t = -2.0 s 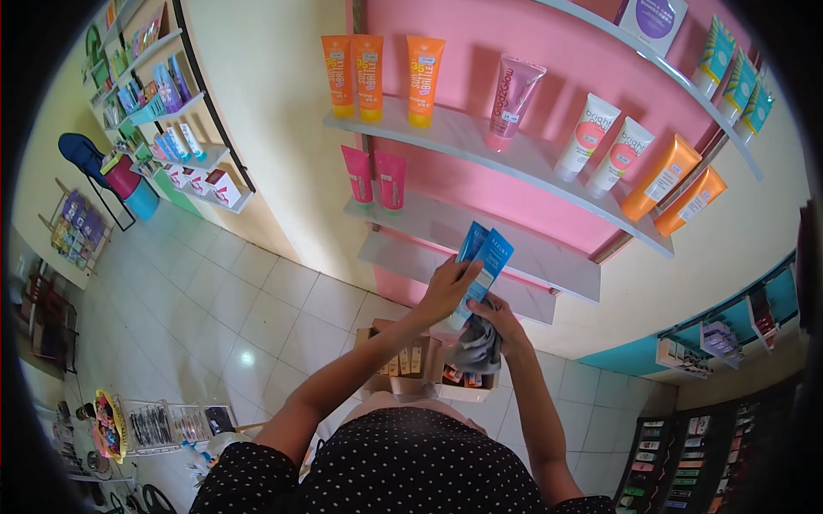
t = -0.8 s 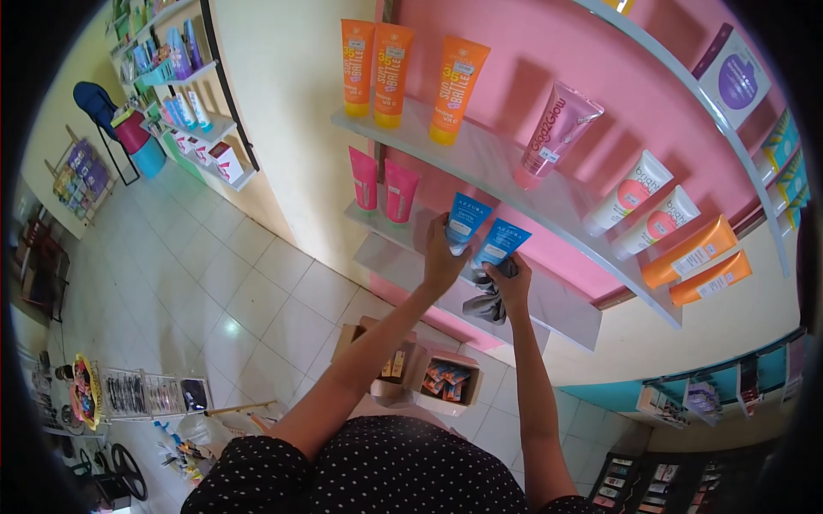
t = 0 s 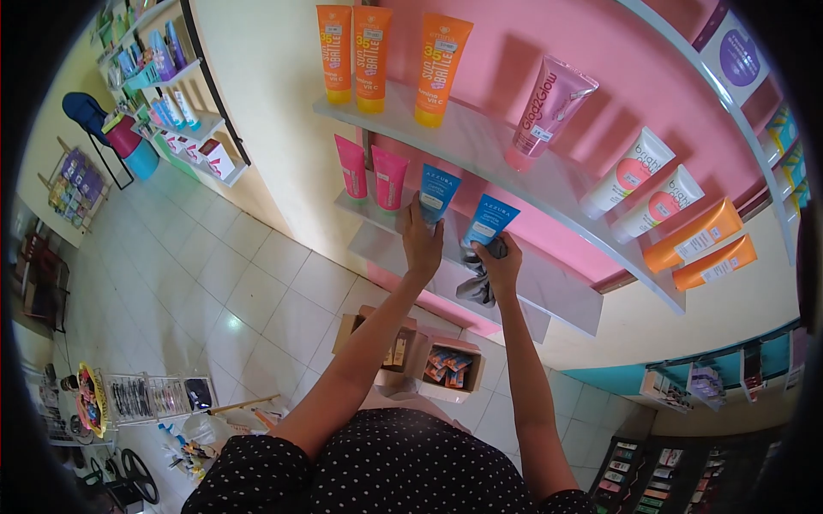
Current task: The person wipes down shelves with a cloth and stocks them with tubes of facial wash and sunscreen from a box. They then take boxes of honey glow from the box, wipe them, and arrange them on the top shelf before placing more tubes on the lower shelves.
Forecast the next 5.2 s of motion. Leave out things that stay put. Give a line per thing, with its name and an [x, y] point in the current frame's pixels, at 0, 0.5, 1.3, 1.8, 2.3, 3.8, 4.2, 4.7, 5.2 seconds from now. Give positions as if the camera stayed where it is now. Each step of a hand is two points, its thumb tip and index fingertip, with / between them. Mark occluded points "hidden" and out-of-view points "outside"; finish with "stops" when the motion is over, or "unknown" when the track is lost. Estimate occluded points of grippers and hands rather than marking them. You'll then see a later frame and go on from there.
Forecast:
gray cleaning cloth: [477, 283] [470, 279] [473, 280] [495, 252] [543, 294] [399, 370] [426, 389] [452, 387] [448, 394]
left hand: [440, 221]/[417, 192] [436, 220]/[414, 191] [437, 223]/[412, 195] [428, 309]/[415, 279] [296, 416]/[277, 405] [380, 403]/[378, 400] [379, 408]/[377, 405] [385, 415]/[384, 413] [384, 415]/[382, 413]
right hand: [475, 245]/[487, 236] [466, 240]/[479, 228] [463, 245]/[477, 231] [493, 264]/[495, 247] [549, 290]/[548, 280] [397, 358]/[401, 351] [430, 379]/[440, 365] [451, 373]/[455, 368] [451, 379]/[454, 375]

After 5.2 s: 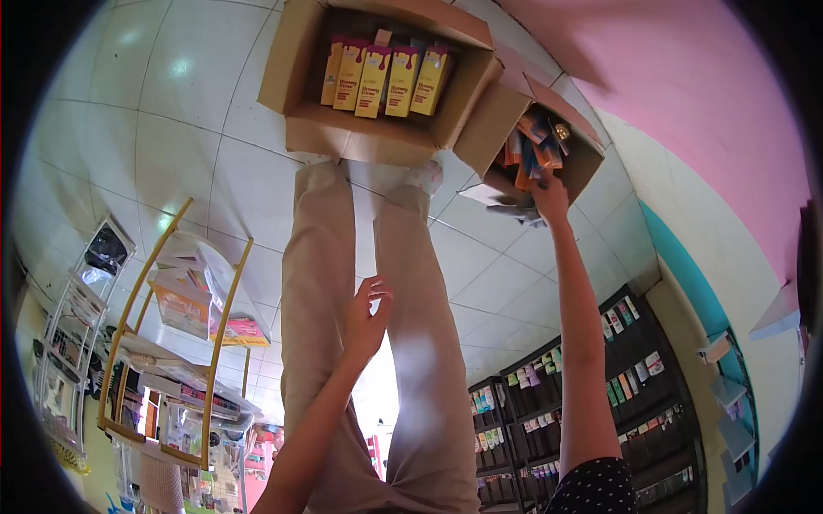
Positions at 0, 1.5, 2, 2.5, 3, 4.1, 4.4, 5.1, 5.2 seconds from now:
gray cleaning cloth: [518, 211] [547, 146] [559, 130] [530, 127] [510, 136] [546, 119] [503, 156] [422, 284] [423, 278]
right hand: [533, 181]/[539, 172] [565, 150]/[550, 135] [577, 134]/[562, 120] [548, 128]/[532, 114] [522, 133]/[509, 115] [553, 117]/[534, 110] [525, 152]/[510, 140] [500, 130]/[509, 95] [497, 130]/[505, 93]

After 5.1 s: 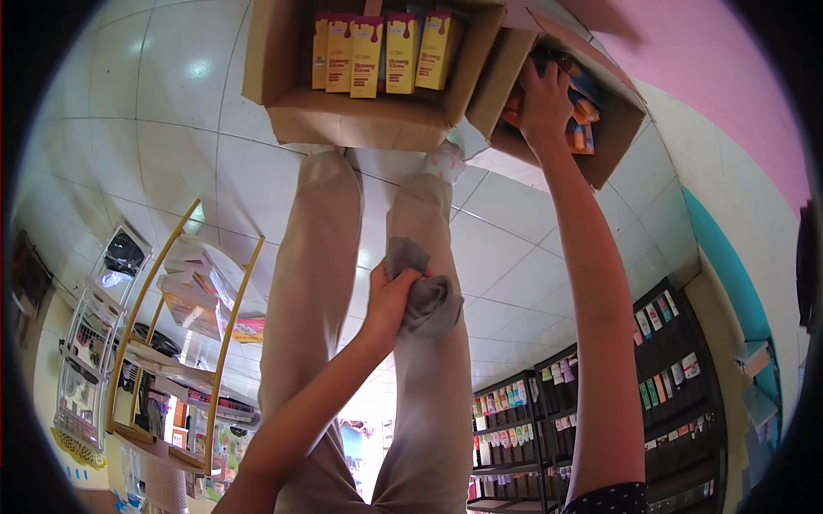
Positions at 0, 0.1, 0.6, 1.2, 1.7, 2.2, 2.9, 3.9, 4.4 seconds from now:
gray cleaning cloth: [427, 296] [428, 287] [423, 279] [421, 268] [388, 123] [397, 133] [389, 97] [410, 87] [389, 101]
yellow Honey Glow box: [435, 51] [435, 51] [435, 51] [435, 51] [435, 51] [435, 51] [435, 51] [415, 40] [385, 61]
left hand: [417, 271]/[423, 270] [419, 262]/[425, 261] [409, 250]/[417, 248] [408, 240]/[413, 233] [350, 58]/[365, 70] [357, 54]/[324, 45] [354, 59]/[330, 56] [372, 7]/outside [360, 23]/[351, 16]
right hand: [523, 101]/[528, 57] [519, 101]/[523, 54] [535, 97]/[524, 53] [540, 119]/[538, 78] [379, 103]/[383, 83] [410, 118]/[408, 110] [398, 79]/[396, 76] [409, 59]/[432, 52] [390, 78]/[397, 66]

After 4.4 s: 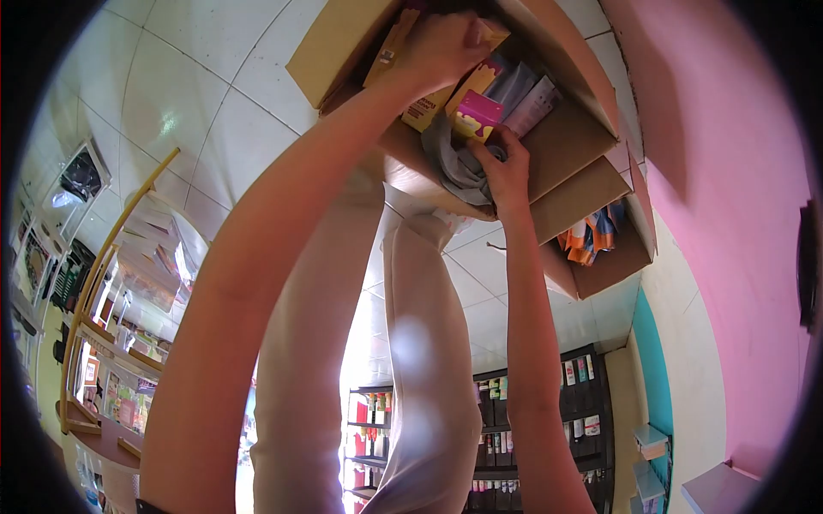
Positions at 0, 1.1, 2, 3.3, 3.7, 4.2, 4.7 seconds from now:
gray cleaning cloth: [458, 164] [489, 244] hidden hidden hidden hidden hidden
peach Sheer Glow box: [491, 35] [297, 263] hidden hidden hidden hidden hidden
yellow Honey Glow box: [476, 118] [531, 151] hidden hidden hidden hidden hidden
left hand: [476, 61]/[468, 42] [221, 228]/[321, 194] unknown
right hand: [473, 143]/[483, 127] [532, 193]/[537, 171] unknown

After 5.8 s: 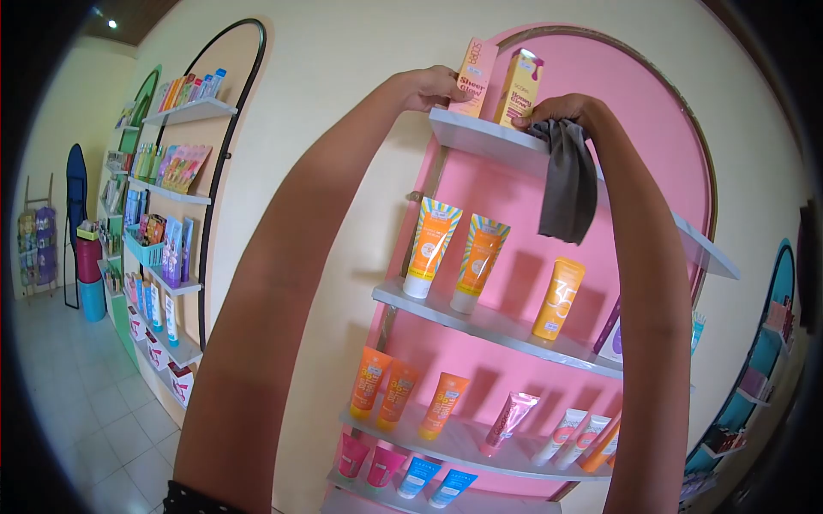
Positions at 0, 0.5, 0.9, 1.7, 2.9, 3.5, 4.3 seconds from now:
gray cleaning cloth: [567, 180] [552, 178] [551, 178] [621, 210] outside outside outside
peach Sheer Glow box: [473, 78] [472, 81] [471, 81] [486, 94] hidden hidden hidden
yellow Honey Glow box: [518, 90] [497, 92] [498, 89] [518, 104] hidden hidden hidden
left hand: [479, 99]/[471, 88] [474, 111]/[461, 99] [473, 111]/[463, 104] [308, 205]/[317, 203] outside outside outside
right hand: [511, 120]/[519, 130] [495, 124]/[510, 129] [495, 119]/[508, 125] [616, 140]/[616, 138] outside outside outside

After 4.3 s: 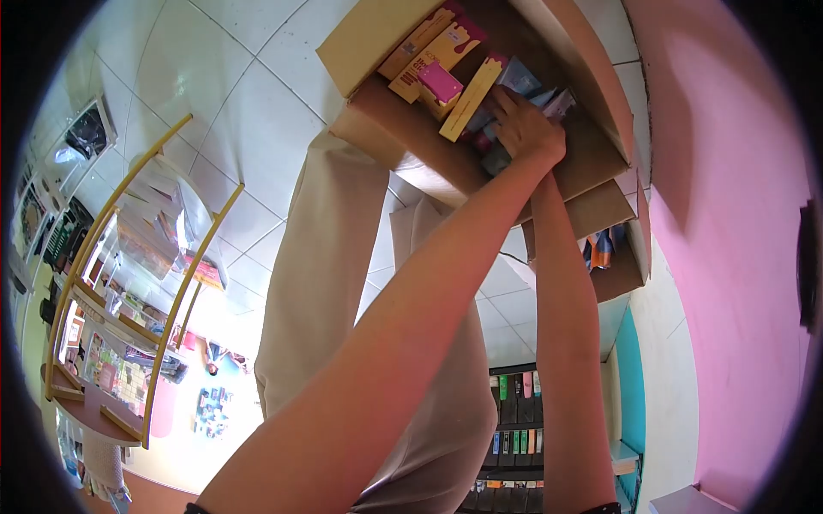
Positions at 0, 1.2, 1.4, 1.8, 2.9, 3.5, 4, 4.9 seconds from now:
gray cleaning cloth: [495, 157] [538, 154] [539, 153] [531, 167] outside hidden hidden hidden
pale pink tube with purple cap: [558, 105] hidden hidden hidden [609, 513] hidden hidden hidden
light blue tubes with pink caps: [519, 80] [537, 91] [537, 90] [535, 108] outside hidden hidden hidden
left hand: [550, 122]/[500, 86] [516, 109]/[501, 82] [518, 105]/[502, 80] [507, 98]/[495, 78] outside unknown
right hand: [525, 118]/[540, 129] [535, 110]/[522, 107] [536, 109]/[522, 107] [548, 112]/[532, 108] outside/[550, 486] unknown

